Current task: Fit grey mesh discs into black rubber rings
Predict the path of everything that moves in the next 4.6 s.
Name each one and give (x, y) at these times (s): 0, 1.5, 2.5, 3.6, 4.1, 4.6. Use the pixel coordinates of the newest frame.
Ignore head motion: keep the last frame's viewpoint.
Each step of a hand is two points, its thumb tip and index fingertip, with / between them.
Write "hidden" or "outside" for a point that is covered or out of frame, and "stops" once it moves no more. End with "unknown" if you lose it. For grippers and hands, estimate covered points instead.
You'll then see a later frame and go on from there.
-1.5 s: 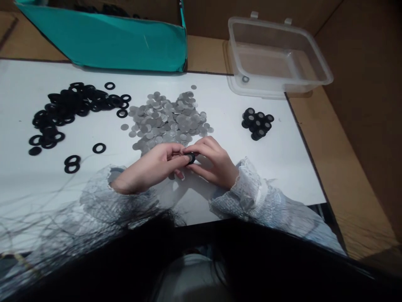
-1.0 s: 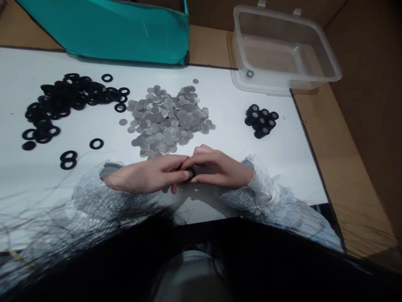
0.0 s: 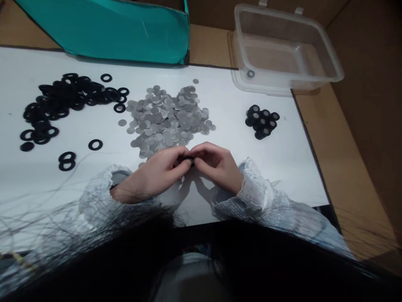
black rubber ring with grey mesh center: (189, 160) (191, 158) (198, 165) (196, 163) (196, 164) (197, 167)
left hand: (192, 162)/(188, 167) (195, 160)/(192, 165) (200, 166)/(196, 171) (201, 165)/(195, 170) stops
right hand: (193, 162)/(189, 159) (196, 161)/(189, 155) (202, 165)/(194, 165) (201, 162)/(195, 160) (199, 163)/(192, 161) (200, 164)/(190, 168)

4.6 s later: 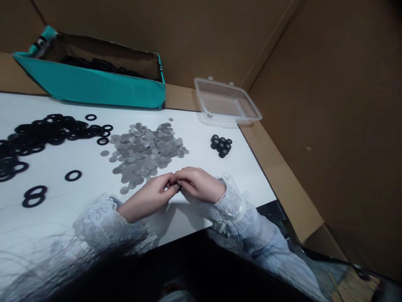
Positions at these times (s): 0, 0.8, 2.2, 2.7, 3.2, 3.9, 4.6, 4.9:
black rubber ring with grey mesh center: (178, 185) (229, 142) hidden hidden hidden hidden hidden hidden
black rubber ring: (73, 175) (73, 175) (81, 175) (158, 170) (165, 164) (167, 167) stops
left hand: (182, 185)/(178, 190) (171, 168)/(169, 169) (83, 175)/(76, 175) (145, 175)/(141, 173) unknown
right hand: (180, 183)/(171, 187) (228, 146)/(228, 138) (170, 168)/(167, 170) (152, 174)/(158, 173) (162, 168)/(167, 169) (167, 170)/(171, 171) stops

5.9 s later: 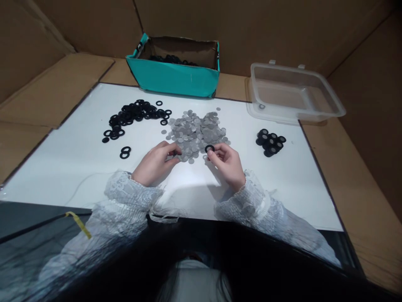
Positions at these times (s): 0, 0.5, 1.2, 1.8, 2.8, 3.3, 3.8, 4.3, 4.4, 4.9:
grey mesh disc: hidden (181, 149) (199, 139) (202, 152) (205, 156) hidden hidden hidden (206, 154) (207, 154)
left hand: (179, 158)/(181, 155) (179, 153)/(182, 152) (199, 142)/(199, 142) (204, 151)/(202, 150) (205, 157)/(202, 158) stops
right hand: (206, 151)/(210, 154) (207, 151)/(211, 154) (201, 156)/(206, 157) (200, 156)/(205, 158) (200, 157)/(206, 162) (203, 153)/(207, 159) stops

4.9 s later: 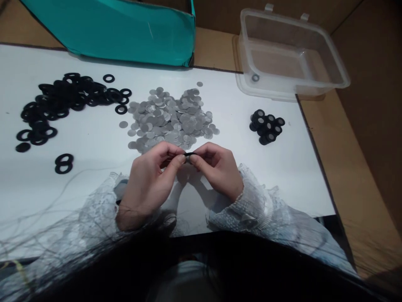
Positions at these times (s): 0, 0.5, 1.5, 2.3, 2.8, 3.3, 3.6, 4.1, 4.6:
left hand: (185, 157)/(184, 158) (189, 161)/(188, 158) (187, 160)/(189, 158) (187, 159)/(186, 160) (190, 162)/(187, 162) (189, 161)/(186, 155) (190, 163)/(188, 161) (185, 162)/(185, 163) (186, 158)/(185, 157)
right hand: (183, 158)/(191, 160) (181, 166)/(190, 165) (180, 166)/(190, 166) (186, 159)/(193, 162) (183, 167)/(190, 166) (183, 161)/(193, 159) (185, 165)/(191, 163) (184, 165)/(193, 165) (185, 162)/(193, 158)

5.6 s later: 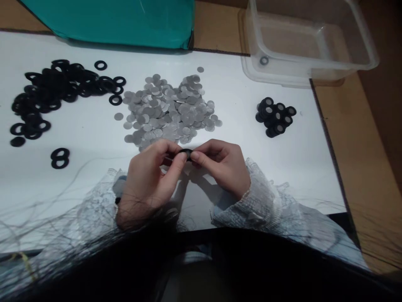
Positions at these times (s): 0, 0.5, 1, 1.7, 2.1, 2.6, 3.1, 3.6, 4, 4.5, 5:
black rubber ring: (187, 155) (187, 156) (185, 155) (184, 156) (184, 153) (182, 156) (185, 164) (187, 168) (186, 169) (188, 167) (188, 172)
grey mesh disc: (188, 155) (188, 156) hidden hidden (185, 153) (182, 156) (185, 164) (187, 168) (186, 169) (188, 167) (188, 172)
left hand: (183, 156)/(181, 157) (183, 156)/(177, 160) (183, 156)/(181, 157) (185, 157)/(183, 159) (189, 155)/(187, 157) (189, 159)/(186, 165) (190, 165)/(183, 174) (194, 172)/(190, 179) (196, 174)/(191, 180) (194, 172)/(189, 179) (197, 179)/(191, 183)
right hand: (184, 158)/(192, 159) (184, 157)/(192, 158) (181, 162)/(190, 156) (183, 160)/(189, 158) (188, 158)/(189, 151) (182, 167)/(185, 154) (179, 178)/(184, 157) (185, 178)/(182, 162) (186, 178)/(184, 165) (185, 181)/(184, 163) (186, 183)/(185, 168)

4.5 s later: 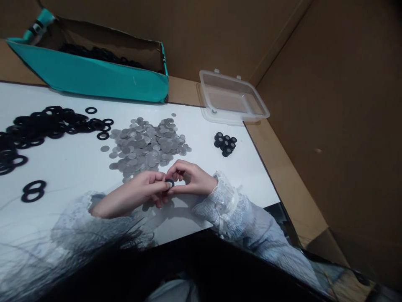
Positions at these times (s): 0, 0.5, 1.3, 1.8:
black rubber ring: (169, 185) (169, 187) (187, 176) (228, 140)
grey mesh disc: (169, 185) (169, 187) (187, 176) (228, 140)
left hand: (174, 187)/(170, 194) (177, 190)/(172, 196) (176, 183)/(173, 187) (171, 171)/(168, 179)
right hand: (167, 195)/(165, 182) (168, 197)/(166, 186) (188, 179)/(184, 172) (227, 144)/(225, 140)

